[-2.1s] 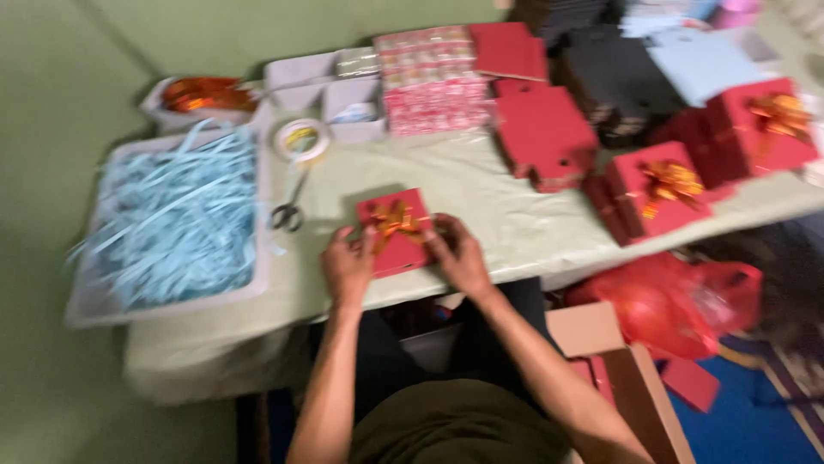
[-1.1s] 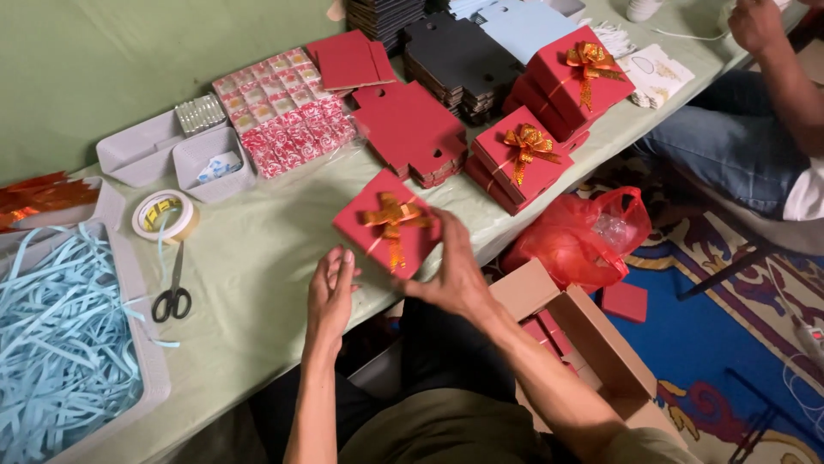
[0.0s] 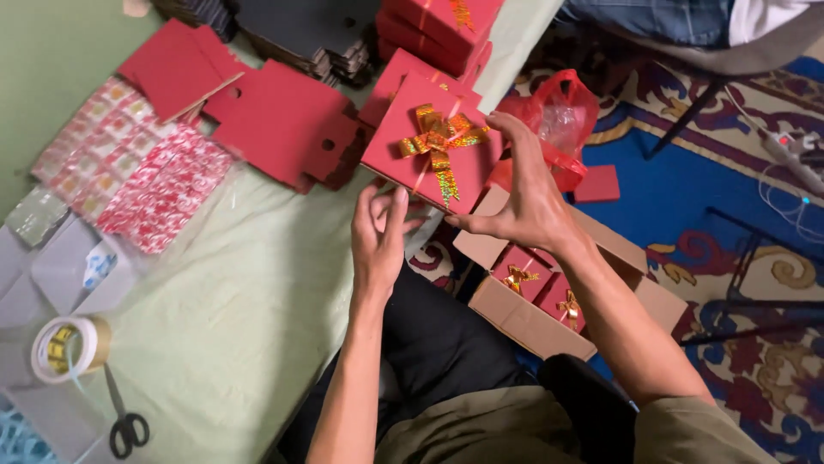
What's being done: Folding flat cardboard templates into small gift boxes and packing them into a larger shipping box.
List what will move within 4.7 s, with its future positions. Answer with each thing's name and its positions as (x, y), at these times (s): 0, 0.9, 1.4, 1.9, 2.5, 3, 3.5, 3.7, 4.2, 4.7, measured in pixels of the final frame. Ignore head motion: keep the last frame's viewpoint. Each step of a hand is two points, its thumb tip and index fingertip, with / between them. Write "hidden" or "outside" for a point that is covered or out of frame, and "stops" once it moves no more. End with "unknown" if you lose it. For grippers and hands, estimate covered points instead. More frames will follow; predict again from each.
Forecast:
red gift box with gold bow: (434, 142) (544, 163) (585, 222) (559, 225) (551, 226) (560, 224) (569, 224) stops
left hand: (404, 190)/(386, 181) (506, 207)/(487, 209) (476, 267)/(470, 255) (478, 260)/(473, 251) (482, 255)/(477, 247) (523, 248)/(513, 243) (532, 224)/(541, 247) (525, 227)/(531, 243) (542, 248)/(537, 247) (541, 254)/(538, 242)
right hand: (450, 224)/(488, 119) (604, 183)/(582, 172) (599, 241)/(608, 230) (573, 244)/(578, 229) (566, 244)/(571, 233) (572, 247)/(580, 233) (577, 246)/(585, 234) (578, 245)/(585, 229) stops

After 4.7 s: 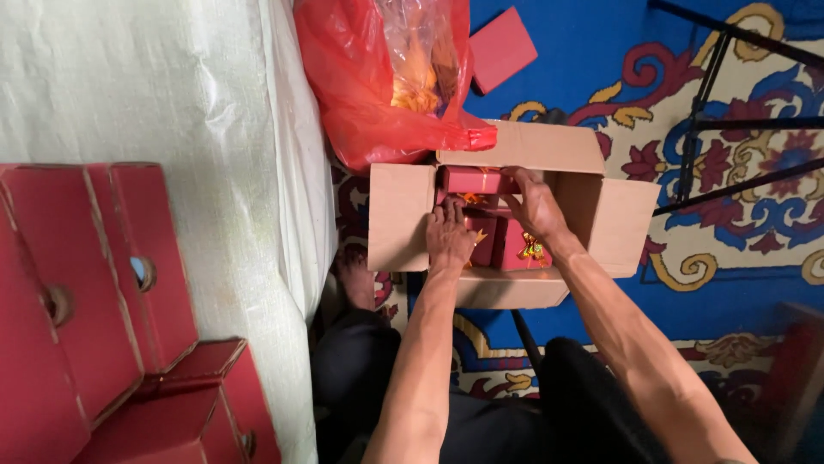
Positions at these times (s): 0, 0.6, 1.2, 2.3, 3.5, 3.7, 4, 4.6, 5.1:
red gift box with gold bow: (161, 432) (161, 432) (161, 432) (169, 260) (538, 201) (546, 191) (527, 193) (514, 192) (512, 191)
red gift box with gold bow: (245, 406) (245, 406) (245, 406) (245, 406) (245, 406) (145, 438) (138, 459) (149, 443) outside
left hand: (469, 232)/(457, 205) (469, 233)/(457, 211) (480, 243)/(461, 219) outside outside outside outside outside outside
right hand: (502, 200)/(501, 173) (487, 201)/(486, 178) (484, 183)/(487, 166) outside (587, 255)/(582, 214) (571, 227)/(580, 204) (566, 209)/(559, 193) (550, 208)/(548, 187) (551, 206)/(543, 182)

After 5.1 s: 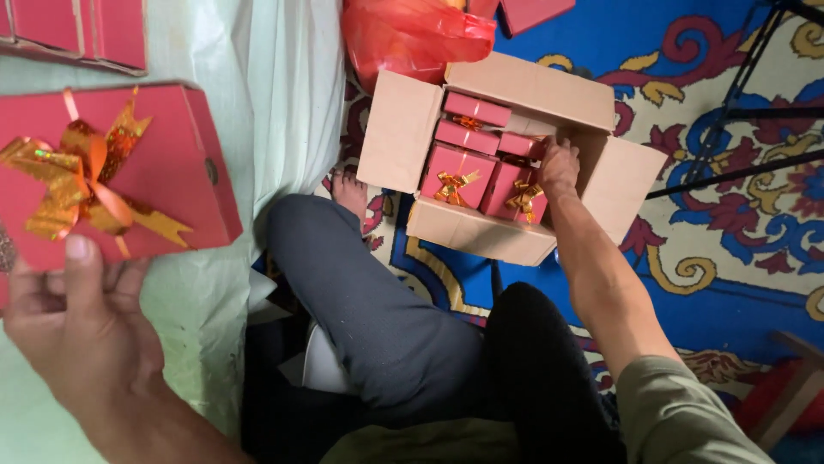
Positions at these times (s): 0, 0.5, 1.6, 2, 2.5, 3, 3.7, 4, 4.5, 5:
red gift box with gold bow: (109, 174) (164, 254) (512, 180) (523, 170) (537, 169) (532, 162) (538, 148) stops
left hand: (77, 238)/(54, 222) (160, 317)/(67, 303) (496, 192)/(487, 157) (510, 171)/(510, 139) (524, 178)/(540, 136) (516, 178)/(497, 137) (493, 195)/(478, 173) (493, 196)/(478, 176) (492, 196)/(478, 177) (499, 199)/(490, 181)
right hand: (554, 159)/(553, 135) (549, 169)/(548, 137) (577, 115)/(547, 136) (580, 135)/(555, 133) (572, 145)/(560, 139) (577, 141)/(571, 141) (581, 133)/(578, 143) (580, 138)/(581, 151) (583, 133)/(580, 150) (579, 138)/(584, 143)

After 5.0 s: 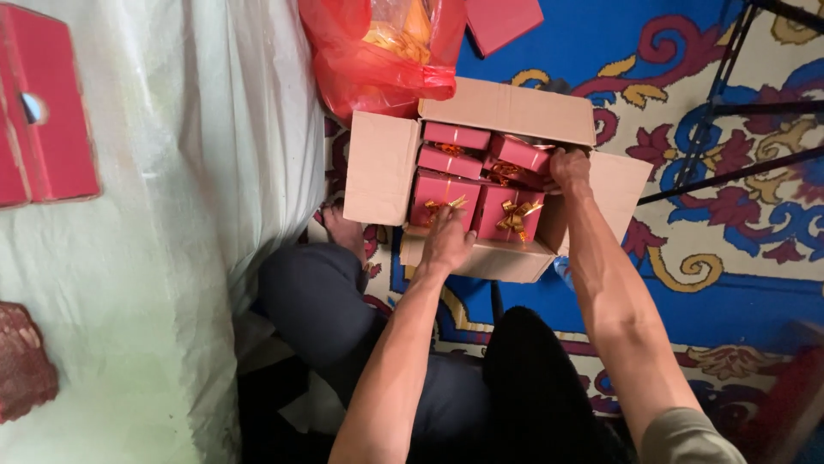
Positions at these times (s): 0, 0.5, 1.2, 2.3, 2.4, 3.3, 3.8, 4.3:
left hand: (476, 235)/(467, 216) (487, 220)/(484, 192) (500, 196)/(508, 178) (495, 212)/(497, 186) (495, 213)/(496, 186) (510, 217)/(498, 188) (505, 222)/(495, 188) (500, 217)/(494, 184)
right hand: (558, 154)/(565, 157) (537, 152)/(539, 149) (554, 174)/(560, 145) (538, 169)/(541, 144) (539, 167)/(545, 145) (545, 167)/(552, 148) (538, 169)/(542, 149) (530, 164)/(561, 147)

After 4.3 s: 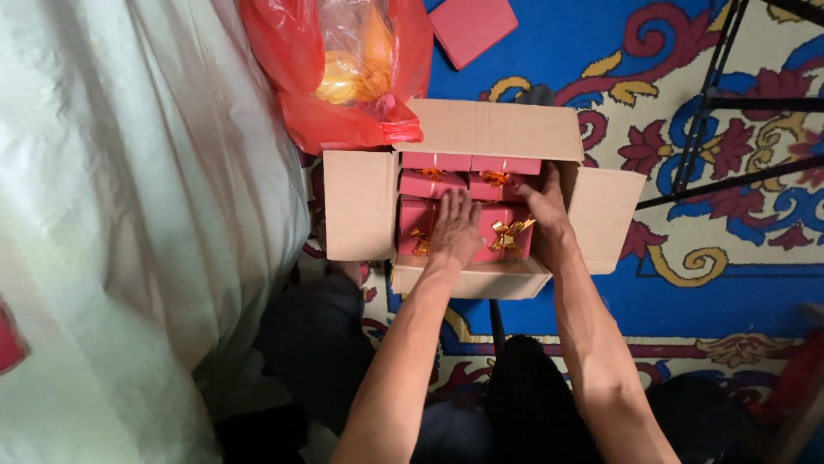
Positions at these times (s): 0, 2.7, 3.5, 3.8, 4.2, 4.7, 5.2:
red gift box with gold bow: (505, 166) (496, 202) stops
stack of red gift boxes with gold bows: hidden outside (422, 283) (417, 276) (419, 285) stops
left hand: (485, 240)/(477, 205) outside outside outside outside outside outside

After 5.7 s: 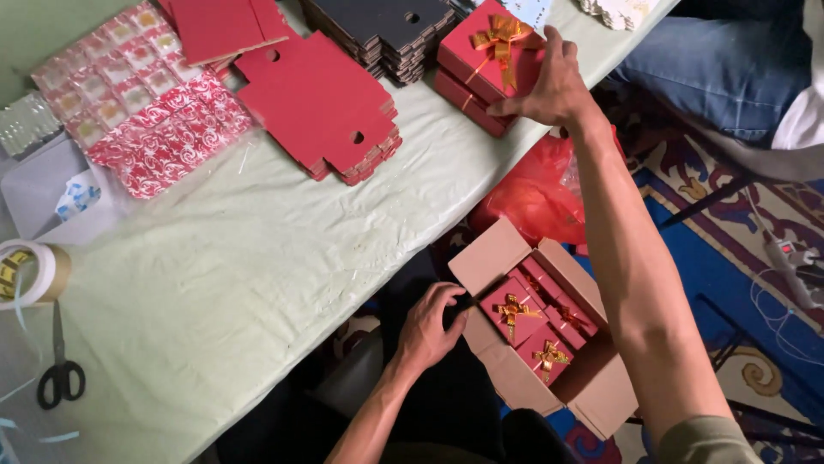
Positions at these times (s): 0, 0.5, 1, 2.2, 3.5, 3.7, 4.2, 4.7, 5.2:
stack of red gift boxes with gold bows: (493, 62) (492, 74) (566, 146) (556, 358) (556, 357) (559, 357) (556, 367) (515, 381) (515, 381)
left hand: (465, 316)/(463, 296) (468, 317)/(466, 297) (463, 316)/(461, 297) (467, 314)/(469, 294) (465, 315)/(464, 294) (465, 315)/(464, 293) (410, 335)/(408, 315) (235, 380)/(220, 365) (179, 382)/(160, 371)
right hand: (492, 115)/(549, 30) (490, 131)/(540, 45) (556, 204)/(616, 112) (551, 397)/(584, 345) (541, 388)/(592, 349) (543, 390)/(595, 351) (546, 355)/(597, 325) (411, 239)/(438, 205) (307, 185)/(348, 131)

